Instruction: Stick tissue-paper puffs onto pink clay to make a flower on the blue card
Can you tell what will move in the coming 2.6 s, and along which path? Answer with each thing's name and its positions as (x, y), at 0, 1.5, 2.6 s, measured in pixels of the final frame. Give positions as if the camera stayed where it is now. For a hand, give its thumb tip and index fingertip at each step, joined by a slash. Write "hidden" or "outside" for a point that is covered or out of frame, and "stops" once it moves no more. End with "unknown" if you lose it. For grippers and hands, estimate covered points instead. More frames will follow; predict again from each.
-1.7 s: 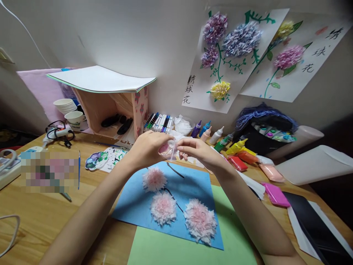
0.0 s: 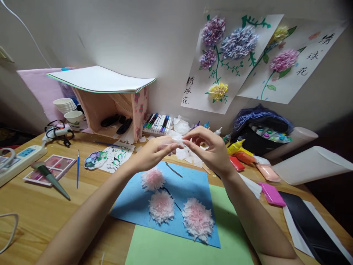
small plastic bag of pink clay: hidden (168, 157) (173, 164)
left hand: (178, 145)/(180, 154) (174, 142)/(173, 161) (178, 138)/(182, 162)
right hand: (184, 142)/(183, 141) (178, 152)/(176, 147) (176, 167)/(174, 153)

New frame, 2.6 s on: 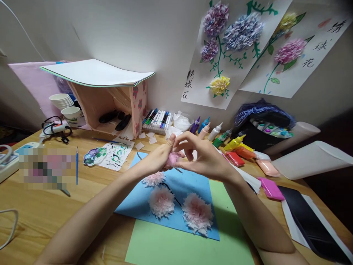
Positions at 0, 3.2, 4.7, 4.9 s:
right hand: (177, 162)/(175, 149) (179, 145)/(174, 145) (188, 155)/(180, 144) (187, 161)/(183, 149)

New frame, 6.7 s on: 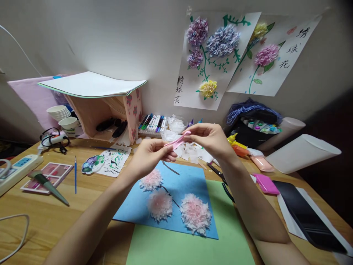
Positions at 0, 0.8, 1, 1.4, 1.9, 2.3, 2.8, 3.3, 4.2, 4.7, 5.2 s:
piece of pink clay: (177, 142) (178, 149) (180, 141) (175, 144) (173, 138) (173, 140) (170, 140) hidden hidden hidden hidden
left hand: (177, 146)/(177, 151) (183, 150)/(183, 153) (177, 147)/(179, 150) (179, 146)/(181, 147) (171, 140)/(172, 140) (176, 141)/(180, 141) (172, 136)/(176, 136) (170, 135)/(184, 137) (163, 150)/(165, 138) (162, 133)/(180, 146) (158, 143)/(163, 146)
right hand: (184, 137)/(184, 134) (180, 146)/(179, 147) (185, 136)/(185, 135) (176, 145)/(172, 142) (179, 134)/(176, 134) (174, 143)/(170, 133) (176, 139)/(166, 134) (152, 167)/(159, 128) (150, 176)/(139, 150) (180, 150)/(168, 140) (181, 164)/(175, 166)

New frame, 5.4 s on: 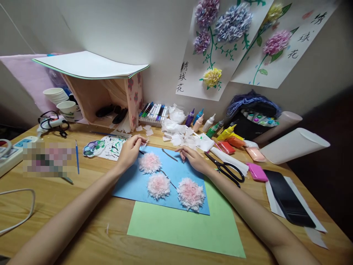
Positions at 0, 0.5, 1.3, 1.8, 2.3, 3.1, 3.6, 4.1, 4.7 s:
left hand: (142, 139)/(147, 141) (137, 145)/(140, 148) stops
right hand: (182, 150)/(175, 152) (180, 153)/(173, 153) (184, 170)/(174, 162) (185, 170)/(174, 161) (185, 171)/(176, 161) (183, 170)/(175, 157) (183, 167)/(176, 155) (182, 174)/(173, 159) (186, 173)/(175, 164)

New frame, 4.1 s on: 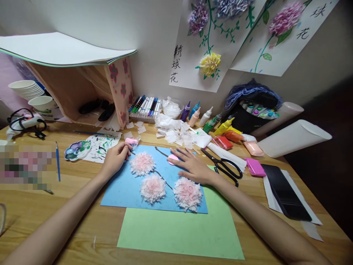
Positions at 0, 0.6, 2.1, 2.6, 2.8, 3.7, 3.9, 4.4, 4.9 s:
right hand: (177, 175)/(168, 159) (181, 175)/(170, 164) (179, 169)/(169, 163) (179, 174)/(170, 168) (181, 176)/(171, 170) (179, 177)/(169, 168) (178, 177)/(168, 165) (177, 174)/(169, 159) (181, 177)/(169, 167)

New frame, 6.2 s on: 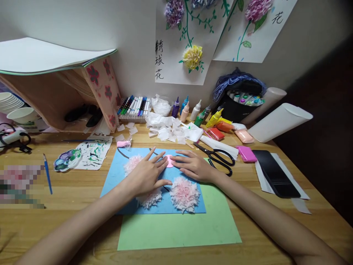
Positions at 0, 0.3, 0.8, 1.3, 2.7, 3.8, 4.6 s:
left hand: (173, 184)/(172, 164) (176, 181)/(175, 162) (176, 183)/(176, 163) (165, 166)/(159, 164) (161, 164)/(159, 165) stops

